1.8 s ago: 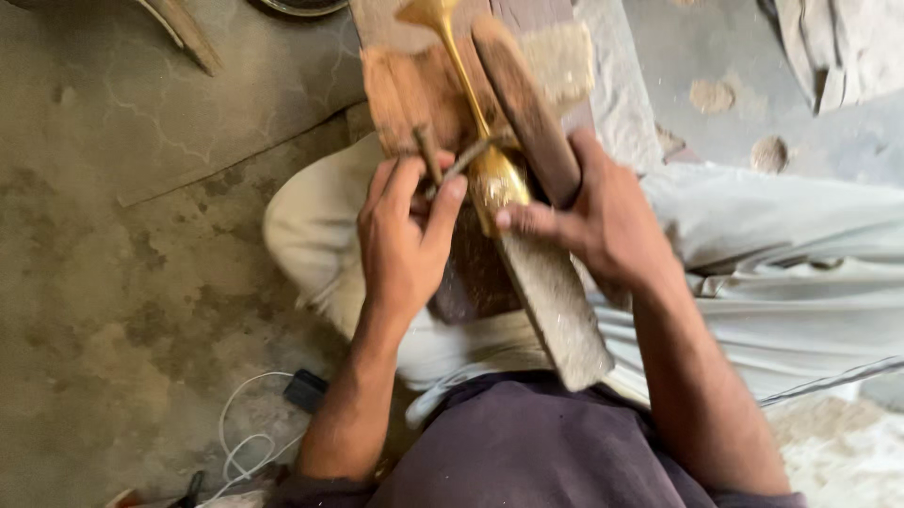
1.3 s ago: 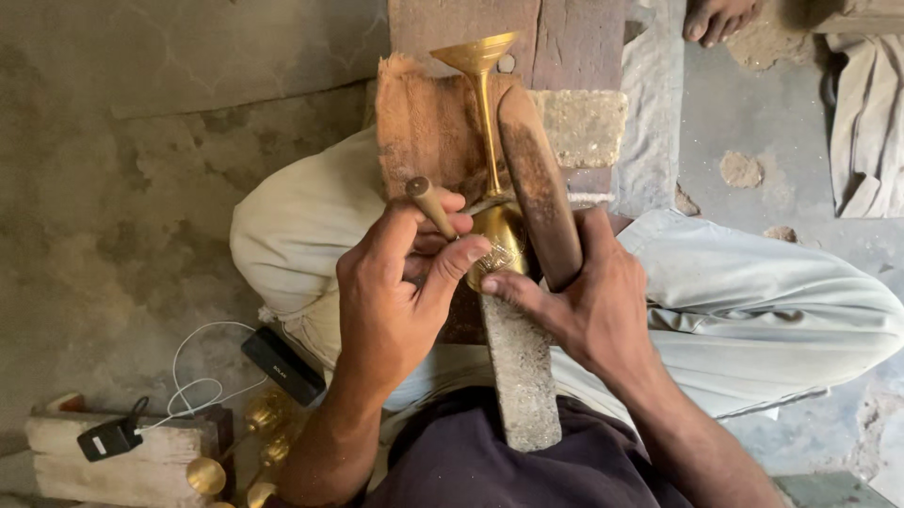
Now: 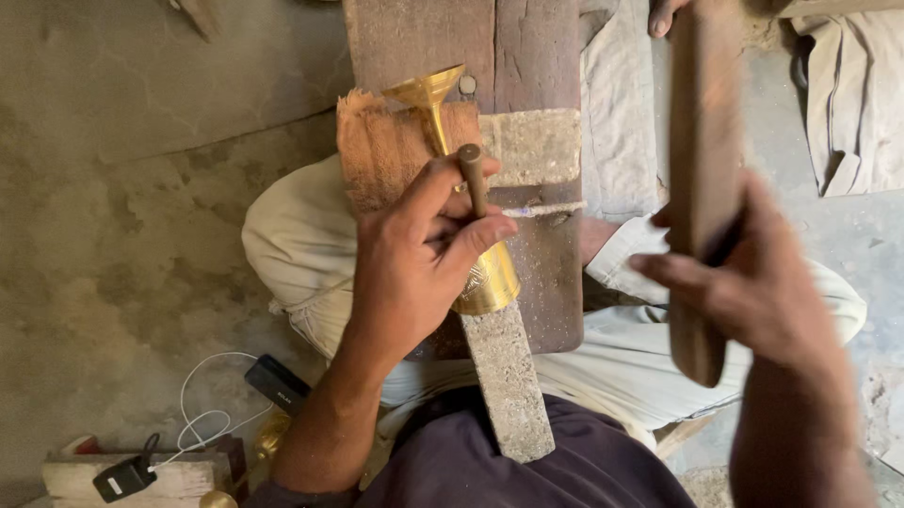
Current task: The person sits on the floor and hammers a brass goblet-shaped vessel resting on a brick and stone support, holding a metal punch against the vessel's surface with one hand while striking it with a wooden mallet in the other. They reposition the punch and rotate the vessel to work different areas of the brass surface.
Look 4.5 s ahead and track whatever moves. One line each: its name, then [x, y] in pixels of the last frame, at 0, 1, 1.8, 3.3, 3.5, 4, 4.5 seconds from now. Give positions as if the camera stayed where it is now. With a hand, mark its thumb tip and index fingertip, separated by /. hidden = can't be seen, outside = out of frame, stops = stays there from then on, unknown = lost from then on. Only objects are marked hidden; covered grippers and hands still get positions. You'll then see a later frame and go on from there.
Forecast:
wooden stick mallet: [705, 183] [701, 12] [738, 25] [664, 120] [656, 95] [643, 68] [659, 59]
metal punch: [475, 186] [472, 191] [479, 202] [437, 196] [452, 202] [464, 203] [473, 201]
left hand: [508, 221]/[485, 170] [501, 211]/[477, 190] [504, 220]/[477, 211] [480, 212]/[464, 203] [487, 223]/[451, 227] [496, 221]/[464, 217] [506, 219]/[480, 192]
right hand: [639, 259]/[689, 178] [718, 98]/[707, 21] [676, 121]/[684, 66] [744, 126]/[711, 79] [751, 119]/[716, 27] [738, 98]/outside [735, 100]/[690, 15]

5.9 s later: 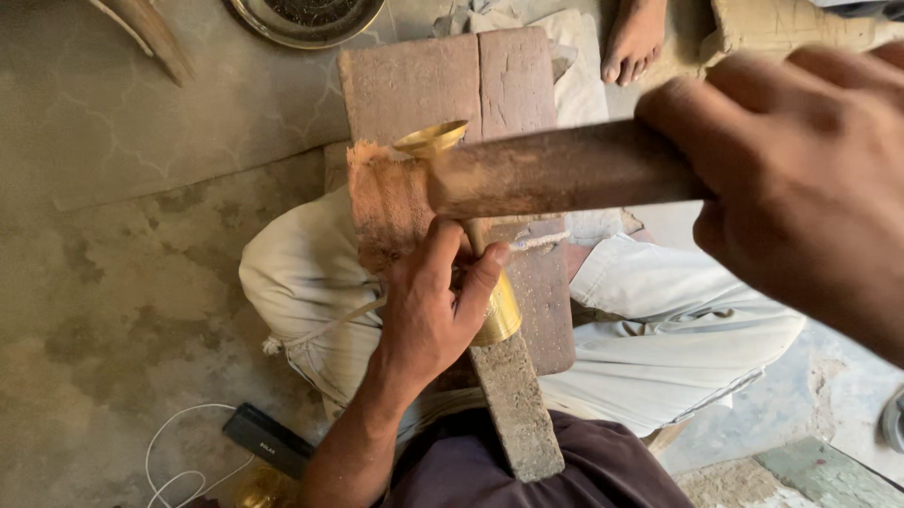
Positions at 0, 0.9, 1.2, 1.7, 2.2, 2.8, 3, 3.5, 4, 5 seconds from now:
wooden stick mallet: [614, 164] [615, 105] [590, 146] [576, 147] [607, 84] [645, 118] [653, 123] [555, 195] [544, 183] [558, 194]
metal punch: [475, 237] [465, 230] [464, 236] [462, 237] [454, 233] [458, 252] [480, 259] stops
left hand: [505, 248]/[479, 248] [498, 247]/[470, 244] [497, 248]/[473, 247] [489, 246]/[472, 232] [487, 252]/[472, 232] [492, 264]/[469, 259] [505, 271]/[487, 245] [498, 269]/[485, 244] [499, 274]/[479, 265] [497, 277]/[477, 269]
right hand: [696, 165]/[656, 94] [689, 159]/[645, 116] [686, 146]/[641, 107] [664, 145]/[622, 119] [672, 134]/[637, 105] [652, 184]/[677, 136] [649, 203]/[693, 150] [646, 174]/[633, 162] [647, 187]/[623, 154] [652, 210]/[639, 171]

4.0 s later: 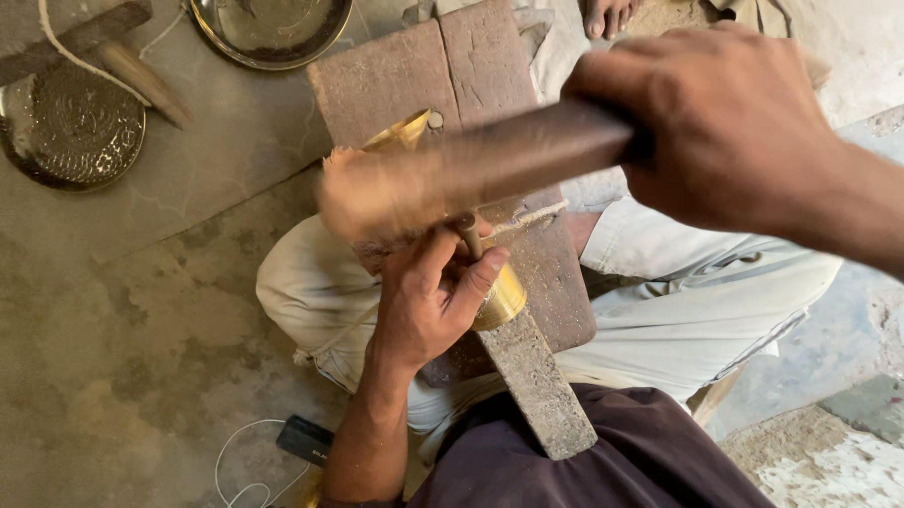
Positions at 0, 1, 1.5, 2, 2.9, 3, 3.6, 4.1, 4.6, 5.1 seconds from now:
wooden stick mallet: [530, 155] [545, 163] [547, 119] [571, 157] [611, 100] [556, 170] [523, 149] [545, 59] [544, 156] [536, 172]
left hand: [501, 254]/[480, 249] [500, 258]/[479, 253] [501, 258]/[485, 244] [503, 261]/[489, 243] [501, 269]/[481, 245] [500, 268]/[482, 246] [497, 260]/[480, 236] [496, 257]/[477, 230] [497, 261]/[476, 228] [497, 266]/[482, 239]
right hand: [638, 139]/[605, 109] [646, 162]/[624, 123] [648, 187]/[643, 145] [669, 195]/[651, 139] [643, 202]/[652, 118] [664, 161]/[625, 99] [635, 159]/[599, 91] [596, 137]/[572, 41] [617, 131]/[601, 107] [624, 138]/[598, 108]

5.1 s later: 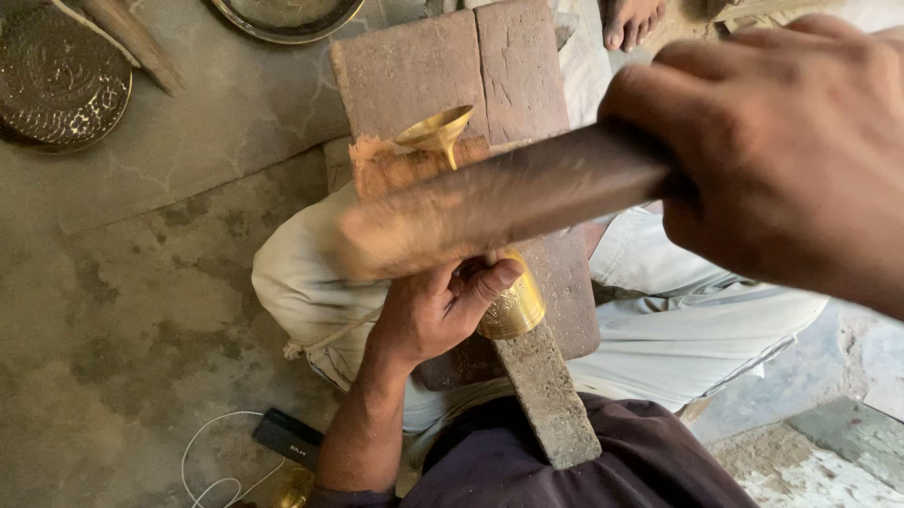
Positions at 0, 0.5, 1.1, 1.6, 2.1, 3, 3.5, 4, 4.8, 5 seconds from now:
wooden stick mallet: [565, 181] [536, 181] [553, 143] [535, 68] [539, 163] [546, 154] [532, 165] [586, 172] [762, 222] [693, 187]
metal punch: [490, 258] [487, 250] [449, 233] [479, 235] [482, 243] [475, 243] [473, 241] [460, 244] [504, 201] [521, 197]
left hand: [516, 273]/[500, 243] [515, 274]/[501, 243] [486, 251]/[484, 246] [508, 260]/[498, 232] [510, 264]/[500, 236] [499, 264]/[494, 237] [498, 264]/[496, 237] [476, 266]/[481, 235] [526, 241]/[506, 188] [538, 239]/[519, 185]
right hand: [660, 155]/[638, 123] [673, 186]/[645, 154] [656, 162]/[634, 101] [646, 149]/[633, 73] [604, 135]/[575, 117] [630, 127]/[614, 106] [627, 139]/[611, 124] [703, 169]/[692, 147] [700, 280]/[734, 251] [675, 259]/[707, 218]

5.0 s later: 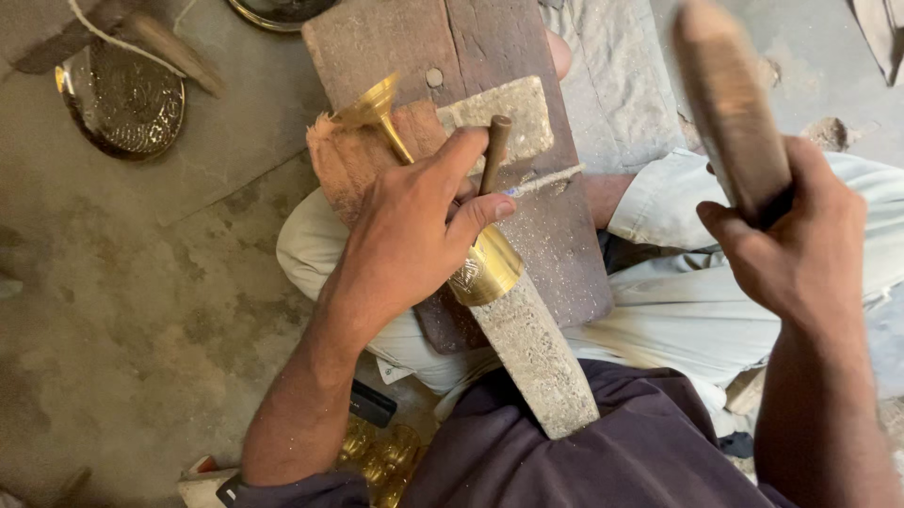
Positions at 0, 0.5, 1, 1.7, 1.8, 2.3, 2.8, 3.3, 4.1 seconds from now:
wooden stick mallet: [734, 120] [667, 130] [657, 164] [663, 161] [779, 103] [688, 81] [668, 163] [709, 97] [610, 40]
metal punch: [493, 158] [513, 175] [513, 178] [518, 184] [523, 191] [478, 177] [514, 192] [407, 195] [457, 204]
left hand: [514, 202]/[491, 146] [520, 222]/[506, 168] [522, 220]/[511, 185] [519, 225]/[513, 173] [520, 227]/[517, 174] [503, 214]/[475, 177] [515, 233]/[505, 178] [455, 215]/[421, 208] [487, 234]/[458, 202]
right hand: [713, 209]/[753, 157] [731, 152]/[726, 102] [721, 200]/[716, 156] [721, 194]/[709, 135] [701, 192]/[728, 142] [702, 171]/[724, 100] [711, 194]/[712, 142] [742, 152]/[751, 90] [716, 76]/[652, 13]

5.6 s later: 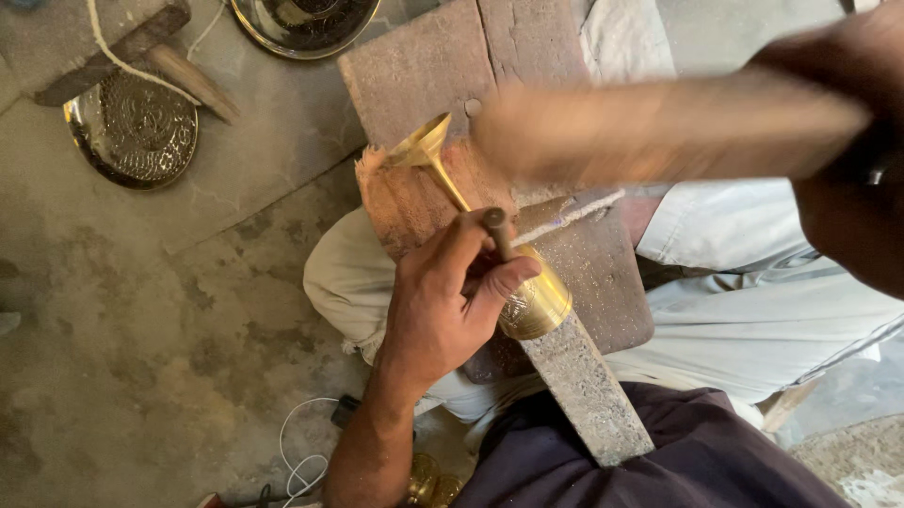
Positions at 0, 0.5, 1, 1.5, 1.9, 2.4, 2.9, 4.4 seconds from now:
wooden stick mallet: [692, 130] [672, 122] [760, 75] [720, 143] [690, 171] [690, 104] [580, 149] [725, 163]
metal punch: [501, 240] [511, 238] [501, 245] [530, 245] [515, 252] [456, 248] [482, 261] [555, 243]
left hand: [539, 266]/[509, 241] [542, 270]/[510, 233] [535, 269]/[506, 239] [555, 279]/[520, 247] [546, 267]/[513, 238] [503, 260]/[473, 260] [519, 267]/[491, 273] [567, 272]/[537, 236]
right hand: [778, 165]/[751, 106] [774, 134]/[716, 54] [754, 172]/[749, 69] [781, 143]/[756, 99] [805, 176]/[762, 110] [821, 137]/[793, 58] [677, 108]/[627, 60] [831, 175]/[806, 130]

